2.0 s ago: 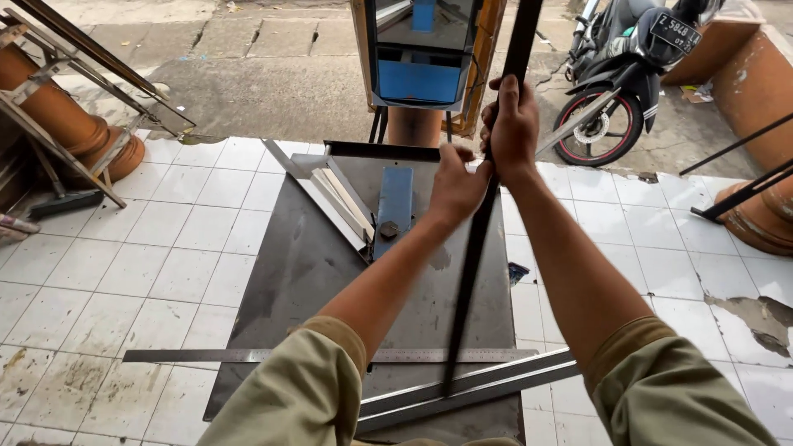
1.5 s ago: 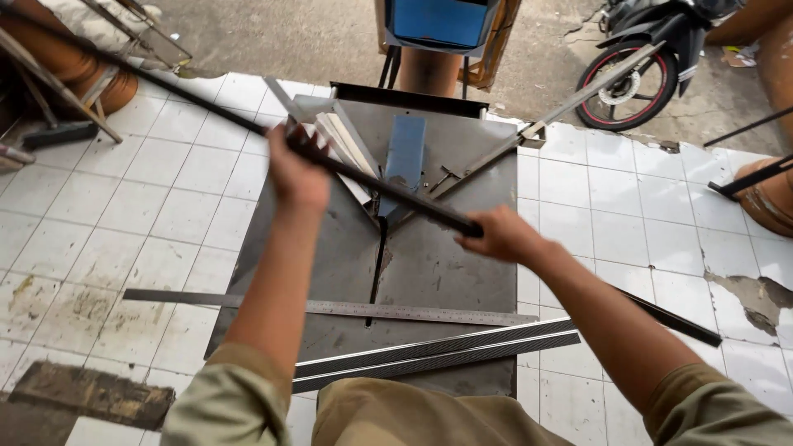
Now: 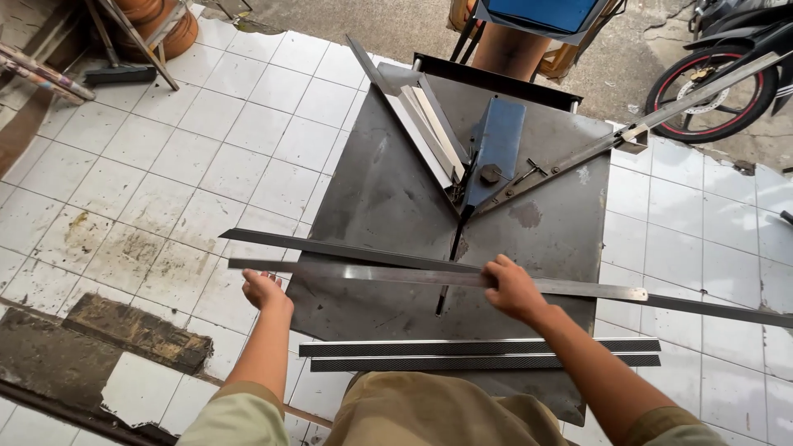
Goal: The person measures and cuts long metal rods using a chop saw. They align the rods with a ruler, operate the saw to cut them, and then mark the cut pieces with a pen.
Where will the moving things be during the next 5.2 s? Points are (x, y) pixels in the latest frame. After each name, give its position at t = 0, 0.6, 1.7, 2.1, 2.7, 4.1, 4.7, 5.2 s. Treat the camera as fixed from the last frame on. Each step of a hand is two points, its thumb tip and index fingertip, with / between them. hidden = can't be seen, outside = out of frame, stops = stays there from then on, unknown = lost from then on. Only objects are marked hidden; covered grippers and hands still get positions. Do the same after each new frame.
long black frame strip: (508, 276) (490, 272) (504, 278) (494, 283) (472, 298) (478, 303) (470, 299) (483, 296)
steel ruler: (440, 278) (450, 263) (480, 271) (462, 282) (439, 296) (444, 301) (450, 301) (474, 300)
black pen: hidden hidden (456, 137) (456, 258) (467, 275) (473, 271) (472, 272) (510, 280)
left hand: (241, 272)/(255, 278) (244, 238)/(267, 233) (304, 242)/(322, 241) (293, 257)/(325, 254) (257, 271)/(291, 263) (258, 277)/(298, 270) (254, 278)/(299, 274) (250, 267)/(287, 262)
right hand: (493, 292)/(486, 282) (513, 283)/(505, 272) (450, 128)/(460, 136) (446, 252)/(441, 251) (458, 288)/(474, 298) (464, 291)/(479, 299) (463, 291)/(479, 298) (495, 295)/(512, 301)

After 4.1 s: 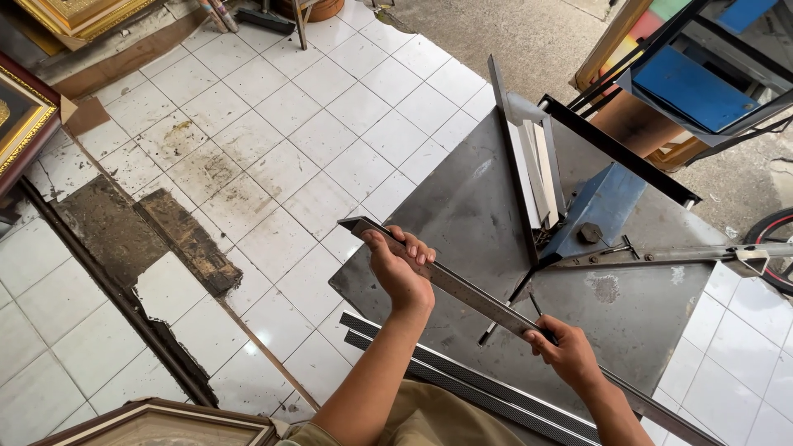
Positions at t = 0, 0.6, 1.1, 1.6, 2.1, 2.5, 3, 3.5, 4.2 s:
long black frame strip: (551, 347) (544, 340) (559, 342) (688, 407) (715, 443) outside (680, 436) (688, 443) (652, 428)
steel ruler: (527, 330) (532, 332) (550, 338) (667, 400) (689, 429) (680, 434) (658, 427) (665, 432) (628, 419)
black pen: (541, 316) (540, 317) (580, 340) (697, 383) (697, 397) (707, 424) (707, 419) (727, 436) (722, 407)
left hand: (365, 231)/(401, 241) (361, 231)/(400, 244) (364, 220)/(397, 229) (404, 236)/(431, 242) (422, 239)/(452, 243) (412, 239)/(441, 243) (386, 243)/(414, 247) (388, 242)/(416, 245) (391, 250)/(419, 253)
right hand: (525, 331)/(537, 346) (524, 331)/(538, 344) (559, 348)/(573, 362) (677, 386)/(652, 361) (702, 403)/(679, 385) (692, 426)/(676, 428) (683, 427)/(676, 424) (700, 441)/(694, 439) (709, 407)/(687, 406)

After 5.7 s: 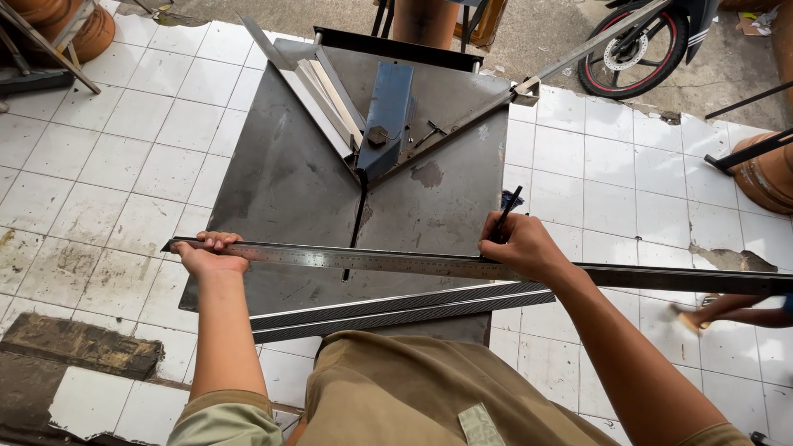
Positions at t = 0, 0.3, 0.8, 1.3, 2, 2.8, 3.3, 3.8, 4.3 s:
long black frame strip: (483, 263) (483, 263) (482, 262) (481, 263) (478, 265) (413, 256) (422, 267) (421, 259) (406, 263)
steel ruler: (463, 266) (463, 267) (463, 267) (462, 268) (458, 270) (368, 266) (385, 288) stops
black pen: (502, 219) (501, 219) (500, 219) (496, 220) (491, 223) (425, 262) (433, 283) (424, 285) hidden
left hand: (178, 251)/(200, 239) (180, 253)/(200, 242) (177, 253)/(199, 242) (174, 254)/(196, 243) (170, 254)/(193, 245) (130, 273)/(167, 264) (185, 256)/(157, 287) (344, 267)/(343, 245) (351, 271)/(355, 264)
right hand: (478, 249)/(482, 246) (477, 250)/(481, 247) (475, 248)/(480, 246) (473, 250)/(477, 247) (469, 253)/(473, 251) (427, 273)/(421, 258) (426, 294)/(426, 280) (429, 288)/(433, 283) (457, 276)/(454, 243)

